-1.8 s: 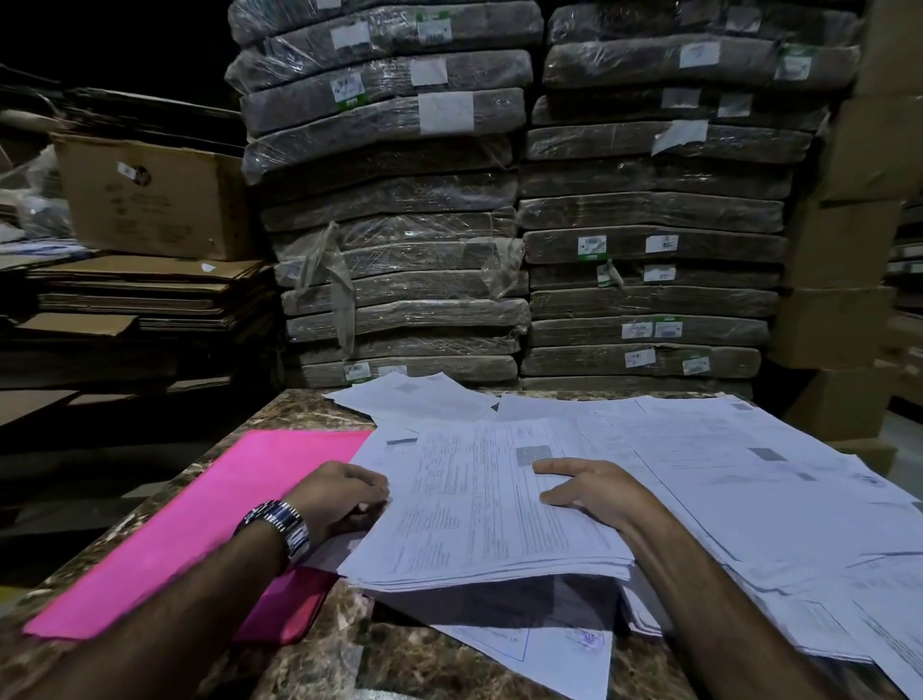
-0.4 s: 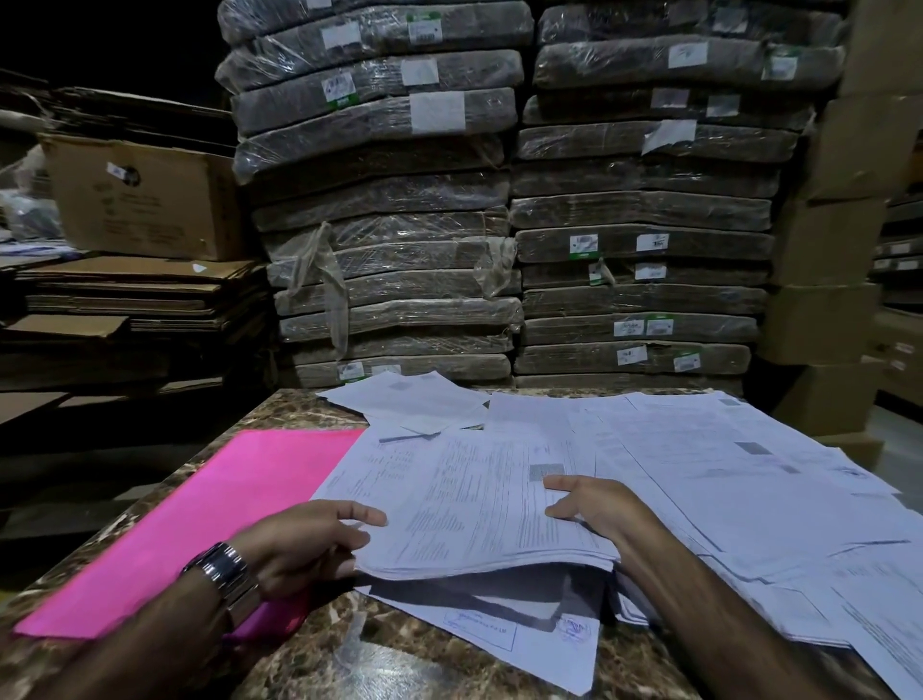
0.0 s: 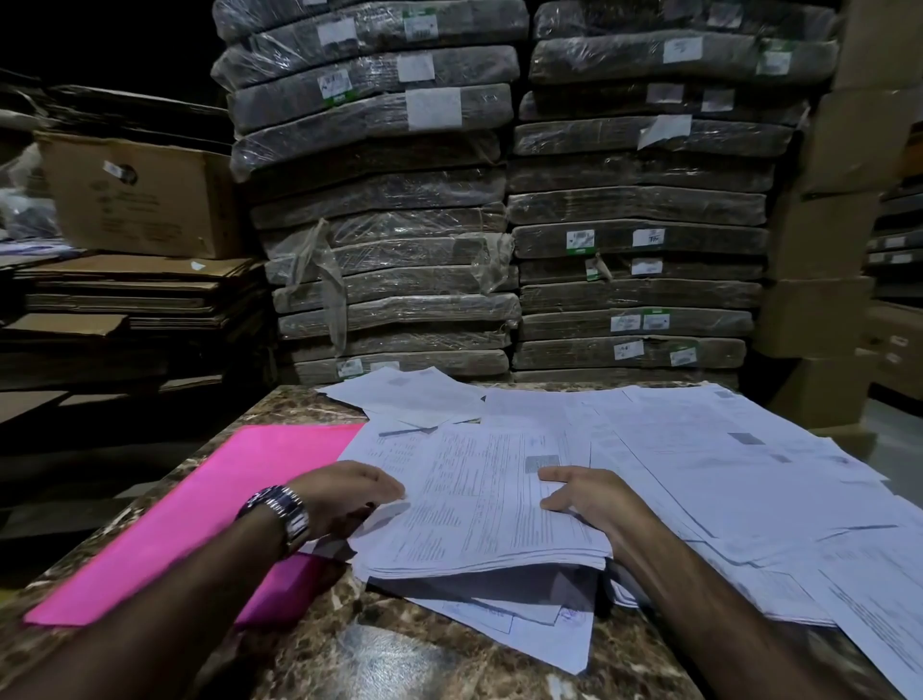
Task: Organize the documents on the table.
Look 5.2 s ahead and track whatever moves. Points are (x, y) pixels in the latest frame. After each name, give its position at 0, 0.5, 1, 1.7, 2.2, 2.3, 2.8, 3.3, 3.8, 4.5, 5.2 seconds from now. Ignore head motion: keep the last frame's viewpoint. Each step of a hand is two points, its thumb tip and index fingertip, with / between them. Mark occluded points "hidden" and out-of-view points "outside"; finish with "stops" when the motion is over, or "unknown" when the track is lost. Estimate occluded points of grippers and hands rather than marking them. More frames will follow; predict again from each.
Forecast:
thick stack of printed documents: (479, 494) (483, 481) (476, 468) (470, 435) (459, 492) (459, 494) (457, 507) (455, 413) (472, 403) stops
left hand: (398, 496)/(404, 502) (441, 482)/(440, 467) (409, 484)/(424, 455) (397, 460)/(410, 430) (400, 508)/(409, 486) (397, 511)/(412, 489) (402, 492)/(417, 466) (391, 415)/(398, 389) (410, 412)/(415, 382) (421, 444)/(435, 427) (421, 457)/(428, 436)
right hand: (544, 505)/(536, 480) (543, 485)/(543, 476) (537, 467)/(532, 460) (582, 415)/(537, 434) (522, 449)/(505, 465) (513, 476)/(503, 477) (516, 487)/(499, 462) (515, 415)/(505, 392) (532, 407)/(524, 381) (531, 419)/(528, 401) (522, 433)/(519, 414)

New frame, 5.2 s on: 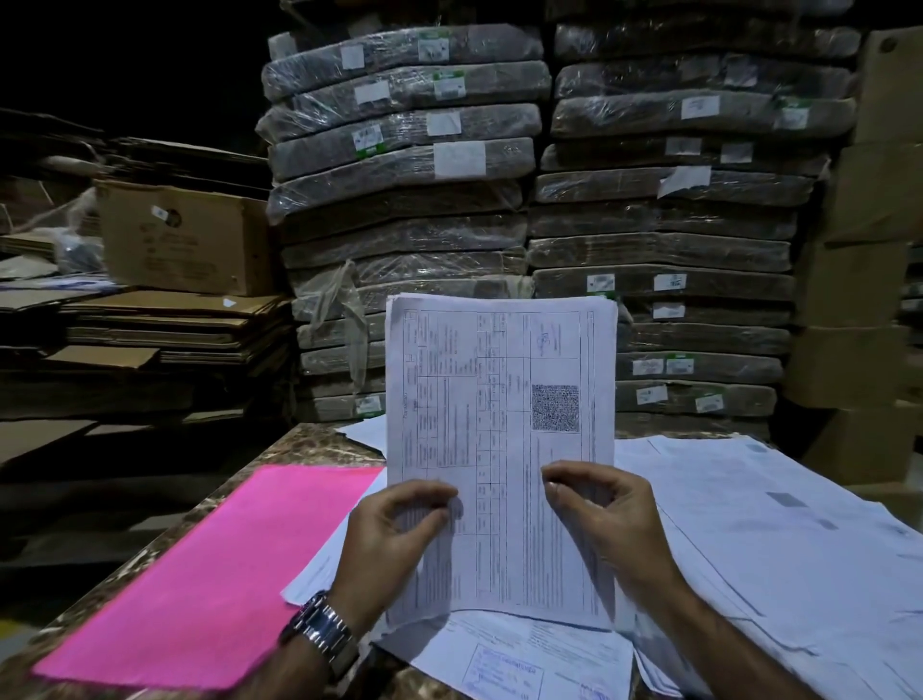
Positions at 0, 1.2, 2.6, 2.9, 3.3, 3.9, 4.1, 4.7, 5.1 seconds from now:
thick stack of printed documents: (500, 459) (460, 596) (465, 589) stops
thin bundle of printed sheets with QR code: (757, 517) (757, 517) (751, 519) (751, 521) (755, 520) (746, 511) (734, 507) (683, 544) (698, 586)
left hand: (444, 511)/(452, 490) (400, 624)/(405, 580) (710, 550)/(702, 554) (705, 561)/(705, 568) (757, 580)/(763, 613) (759, 560)/(749, 550) (719, 558)/(725, 541) (617, 552)/(578, 515) (597, 549)/(565, 551)
right hand: (549, 490)/(547, 471) (598, 545)/(569, 540) (826, 533)/(835, 546) (791, 551)/(825, 550) (790, 546)/(823, 550) (801, 542)/(824, 546) (826, 520)/(839, 541) (752, 559)/(738, 529) (741, 565)/(737, 519)

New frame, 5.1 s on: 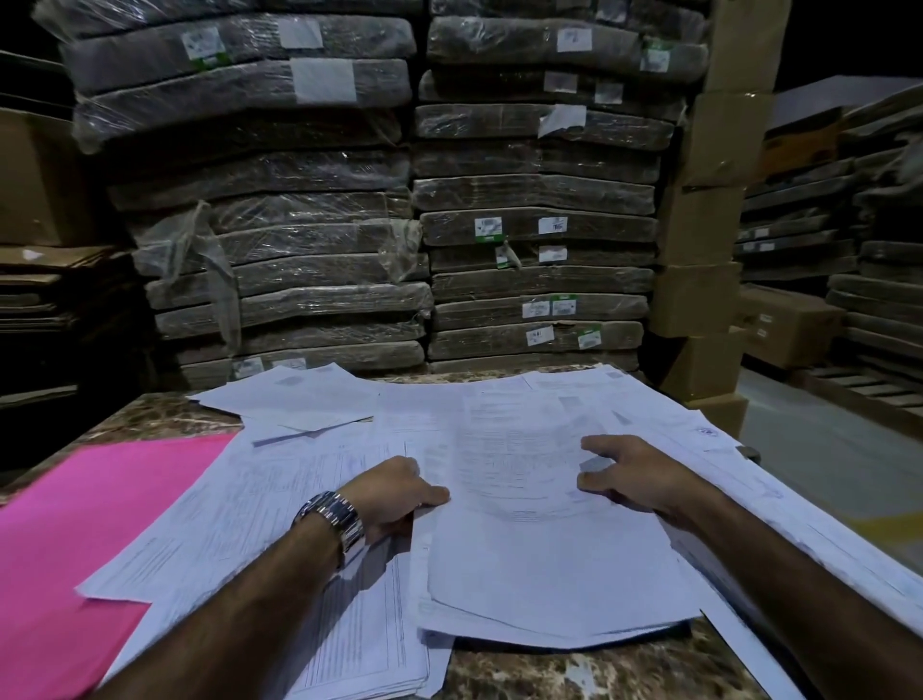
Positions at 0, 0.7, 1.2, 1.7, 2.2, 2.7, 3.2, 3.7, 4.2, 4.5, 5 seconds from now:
thin bundle of printed sheets with QR code: (534, 505) (525, 494) (446, 483) (290, 559) (291, 570) (300, 513) stops
white invoice sheets with QR code: (555, 397) (555, 397) (555, 397) (555, 397) (555, 397) (555, 397) (537, 444) (534, 436) (532, 469) (518, 464) (348, 508)
left hand: (451, 486)/(417, 492) (446, 495)/(433, 451) (368, 487)/(367, 452) (229, 550)/(216, 493) (217, 540)/(222, 521) (491, 485)/(474, 486) (505, 479)/(494, 473) (485, 474)/(483, 471) (475, 476)/(476, 471) (461, 466)/(462, 444) (285, 505)/(268, 452)
right hand: (581, 480)/(584, 439) (568, 473)/(559, 448) (505, 454)/(502, 435) (366, 525)/(385, 483) (369, 530)/(405, 502) (578, 469)/(631, 465) (606, 468)/(627, 461) (602, 415)/(601, 431) (587, 466)/(571, 447) (578, 452)/(563, 422) (416, 488)/(421, 442)

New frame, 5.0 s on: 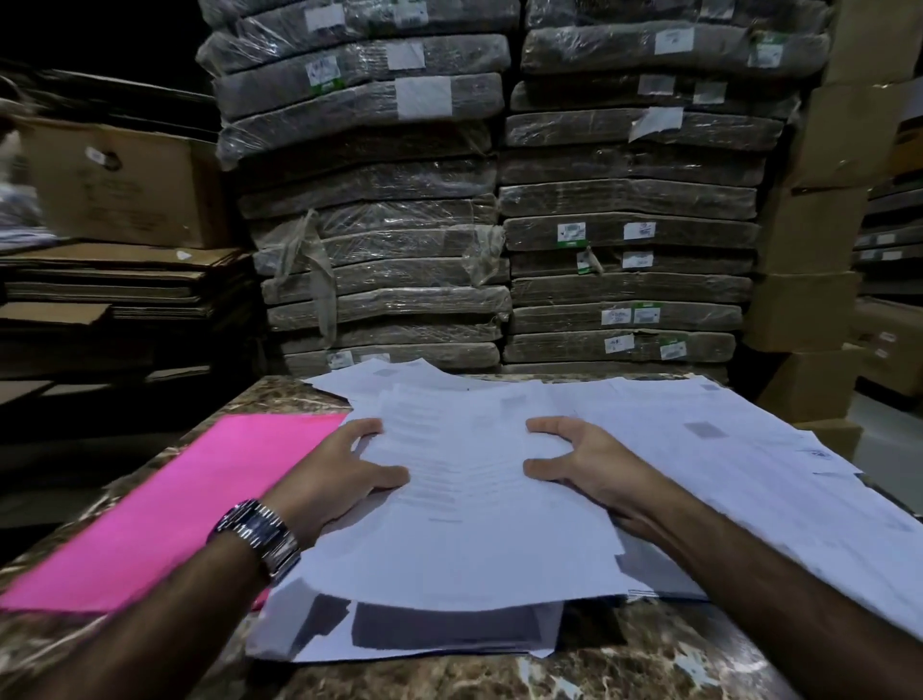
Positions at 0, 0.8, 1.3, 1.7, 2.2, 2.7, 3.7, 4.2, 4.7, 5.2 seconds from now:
thick stack of printed documents: hidden hidden (391, 537) (394, 522) (423, 475) (446, 399) (449, 363) (439, 374) (428, 365) (434, 369)
white invoice sheets with QR code: (461, 483) (404, 524) (399, 523) (402, 513) (434, 474) (458, 407) (468, 380) (464, 393) stops
left hand: (408, 474)/(390, 428) (350, 529)/(309, 528) (354, 526)/(304, 525) (352, 522)/(302, 523) (364, 445)/(361, 425) (389, 393)/(402, 380) (404, 348)/(416, 328) (412, 360)/(409, 343) (411, 327)/(375, 293) (434, 285)/(397, 212)
right hand: (524, 471)/(525, 431) (471, 492)/(508, 490) (469, 478)/(489, 480) (450, 498)/(468, 492) (487, 441)/(480, 426) (526, 391)/(524, 346) (538, 335)/(531, 311) (522, 351)/(521, 329) (522, 324)/(532, 311) (522, 298)/(527, 258)

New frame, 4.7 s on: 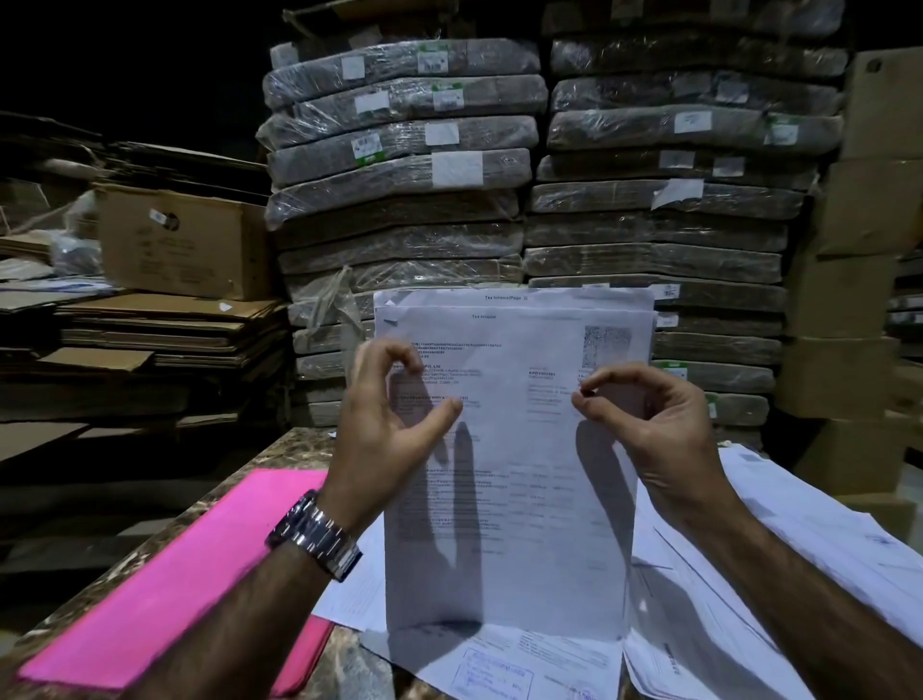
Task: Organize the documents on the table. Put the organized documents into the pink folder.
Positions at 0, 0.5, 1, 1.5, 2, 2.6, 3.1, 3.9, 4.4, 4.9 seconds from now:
thick stack of printed documents: (509, 465) (512, 470) (510, 471) (509, 467) (508, 466) (492, 529) (496, 538) (483, 549) (478, 513) (474, 540)
white invoice sheets with QR code: (509, 468) (512, 470) (510, 471) (509, 467) (508, 466) (492, 529) (496, 538) (483, 546) (478, 507) (474, 534)
pink zip folder: (213, 560) (213, 560) (213, 560) (213, 560) (213, 560) (213, 560) (218, 564) (188, 545) (263, 532) (297, 538)
left hand: (461, 401)/(428, 367) (484, 361)/(451, 290) (451, 416)/(430, 386) (441, 492)/(455, 477) (449, 500)/(459, 475) (354, 621)/(322, 561) (326, 627)/(291, 575) (244, 569)/(211, 565) (247, 498)/(251, 490) (300, 490)/(300, 490)
right hand: (570, 400)/(583, 390) (574, 378)/(578, 339) (577, 409)/(574, 384) (569, 482)/(564, 469) (559, 494)/(555, 479) (533, 523)/(526, 503) (536, 528)/(527, 507) (522, 542)/(515, 521) (526, 520)/(520, 494) (524, 551)/(511, 524)

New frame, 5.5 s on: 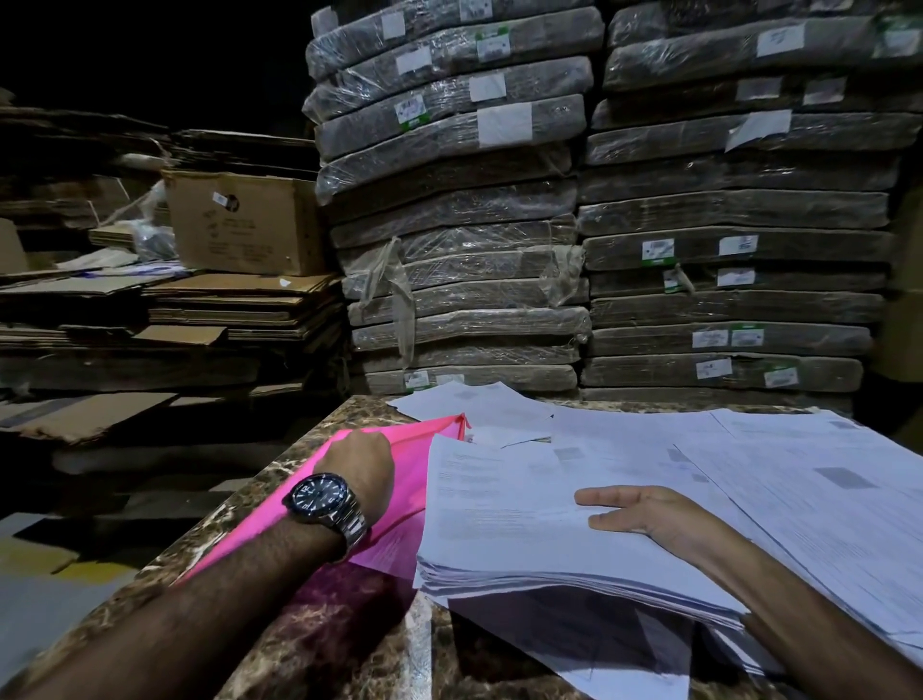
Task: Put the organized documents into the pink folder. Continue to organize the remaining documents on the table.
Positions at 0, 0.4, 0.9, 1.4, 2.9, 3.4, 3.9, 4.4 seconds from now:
thick stack of printed documents: (541, 512) (526, 515) (512, 505) (500, 506) (418, 560) (369, 552) hidden hidden
white invoice sheets with QR code: (541, 507) (526, 509) (512, 501) (500, 502) hidden hidden hidden hidden
pink zip folder: (346, 491) (339, 500) (345, 500) (342, 501) (345, 516) (307, 522) stops
left hand: (371, 451)/(371, 461) (410, 472)/(395, 480) (406, 542)/(412, 511) (411, 551)/(417, 522) (417, 498)/(403, 519) (378, 510)/(356, 521) (529, 484)/(509, 479) (582, 468)/(553, 457)
right hand: (591, 527)/(575, 504) (573, 519)/(560, 496) (559, 510)/(549, 489) (540, 509)/(532, 485) (422, 526)/(401, 518) (399, 523)/(384, 508) (596, 471)/(590, 479) (659, 479)/(661, 491)

